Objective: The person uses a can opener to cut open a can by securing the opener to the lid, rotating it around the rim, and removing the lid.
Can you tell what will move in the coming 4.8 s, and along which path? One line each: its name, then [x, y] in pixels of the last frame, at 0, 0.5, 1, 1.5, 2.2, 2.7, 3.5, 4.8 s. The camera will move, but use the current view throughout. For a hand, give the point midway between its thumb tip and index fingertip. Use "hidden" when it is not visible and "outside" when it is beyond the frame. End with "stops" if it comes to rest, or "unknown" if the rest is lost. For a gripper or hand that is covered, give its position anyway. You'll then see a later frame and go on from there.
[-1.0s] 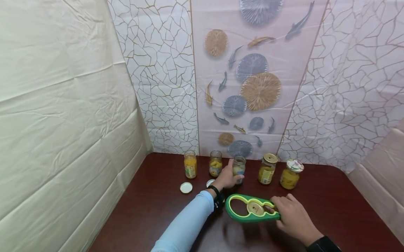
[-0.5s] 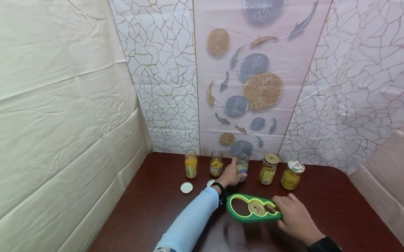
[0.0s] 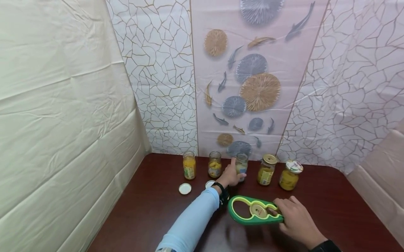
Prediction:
left hand: [245, 165] [244, 165] [242, 171] [242, 184] [241, 210] [242, 213] [246, 210] [259, 198]

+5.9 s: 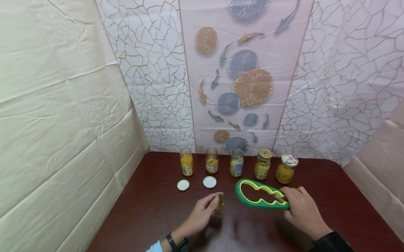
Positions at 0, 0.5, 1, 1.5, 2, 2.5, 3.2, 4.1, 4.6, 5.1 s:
green jar opener: [262, 196] [259, 196] [256, 200] [256, 203] stops
small gold jar lid: [220, 202] [214, 203] [218, 205] [228, 210] [235, 218] [237, 207] [239, 193] [238, 186] stops
left hand: [225, 194] [220, 198] [225, 202] [238, 209] [245, 221] [245, 210] [243, 194] [243, 186] stops
right hand: [284, 198] [282, 200] [280, 201] [279, 205] [281, 206] [279, 205] [279, 205] [277, 205] stops

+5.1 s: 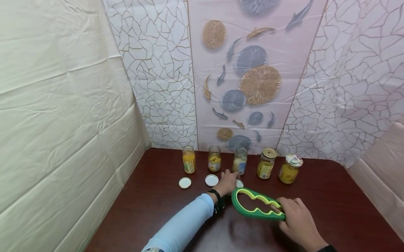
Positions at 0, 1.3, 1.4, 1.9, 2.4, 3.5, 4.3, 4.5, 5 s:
green jar opener: [258, 205] [269, 196] [270, 195] [273, 194] [274, 191] [279, 183] [281, 183] stops
left hand: [244, 183] [242, 186] [240, 189] [231, 192] [231, 194] [263, 185] [271, 163] [269, 159] [268, 160]
right hand: [279, 207] [296, 202] [296, 203] [296, 204] [295, 202] [306, 202] [308, 201] [310, 202] [310, 205]

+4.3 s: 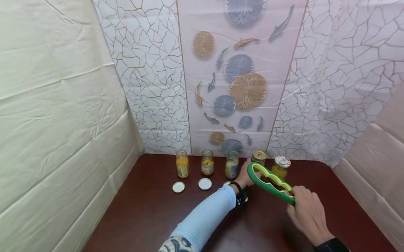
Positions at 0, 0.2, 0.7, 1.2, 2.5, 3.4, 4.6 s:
green jar opener: [271, 183] [273, 185] [273, 185] [273, 186] [268, 179] [244, 181] [237, 189]
yellow-labeled jar of yellow fruit: [258, 167] [257, 166] [258, 166] [258, 165] [238, 195] [232, 201] [230, 207]
gold jar lid: [259, 155] [259, 155] [259, 155] [259, 156] [242, 181] [238, 185] [238, 188]
left hand: [262, 164] [259, 161] [259, 162] [259, 161] [245, 186] [240, 190] [243, 193]
right hand: [296, 199] [298, 200] [298, 203] [296, 201] [288, 194] [267, 188] [261, 191]

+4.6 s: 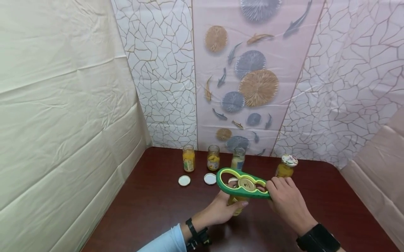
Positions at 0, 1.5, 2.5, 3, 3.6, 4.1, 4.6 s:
green jar opener: [244, 185] [243, 189] [241, 195] [241, 199] [243, 199] [251, 193] [263, 195]
yellow-labeled jar of yellow fruit: [238, 201] [236, 205] [236, 212] [236, 215] [238, 216] [228, 212] [217, 207]
gold jar lid: [246, 184] [246, 189] [244, 194] [244, 198] [246, 198] [254, 193] [266, 195]
left hand: [249, 190] [248, 194] [245, 200] [242, 202] [244, 201] [236, 201] [225, 198]
right hand: [268, 188] [271, 192] [264, 190] [260, 193] [262, 194] [272, 190] [283, 196]

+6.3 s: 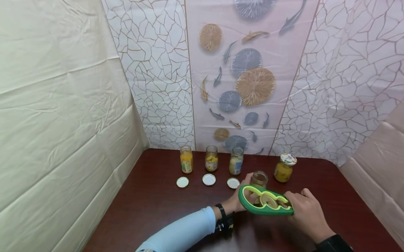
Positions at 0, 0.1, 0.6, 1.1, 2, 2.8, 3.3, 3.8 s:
yellow-labeled jar of yellow fruit: [258, 186] [257, 182] [261, 172] [262, 166] [261, 160] stops
left hand: [263, 180] [263, 176] [265, 166] [266, 161] [264, 156] [264, 156] [259, 160] [258, 177]

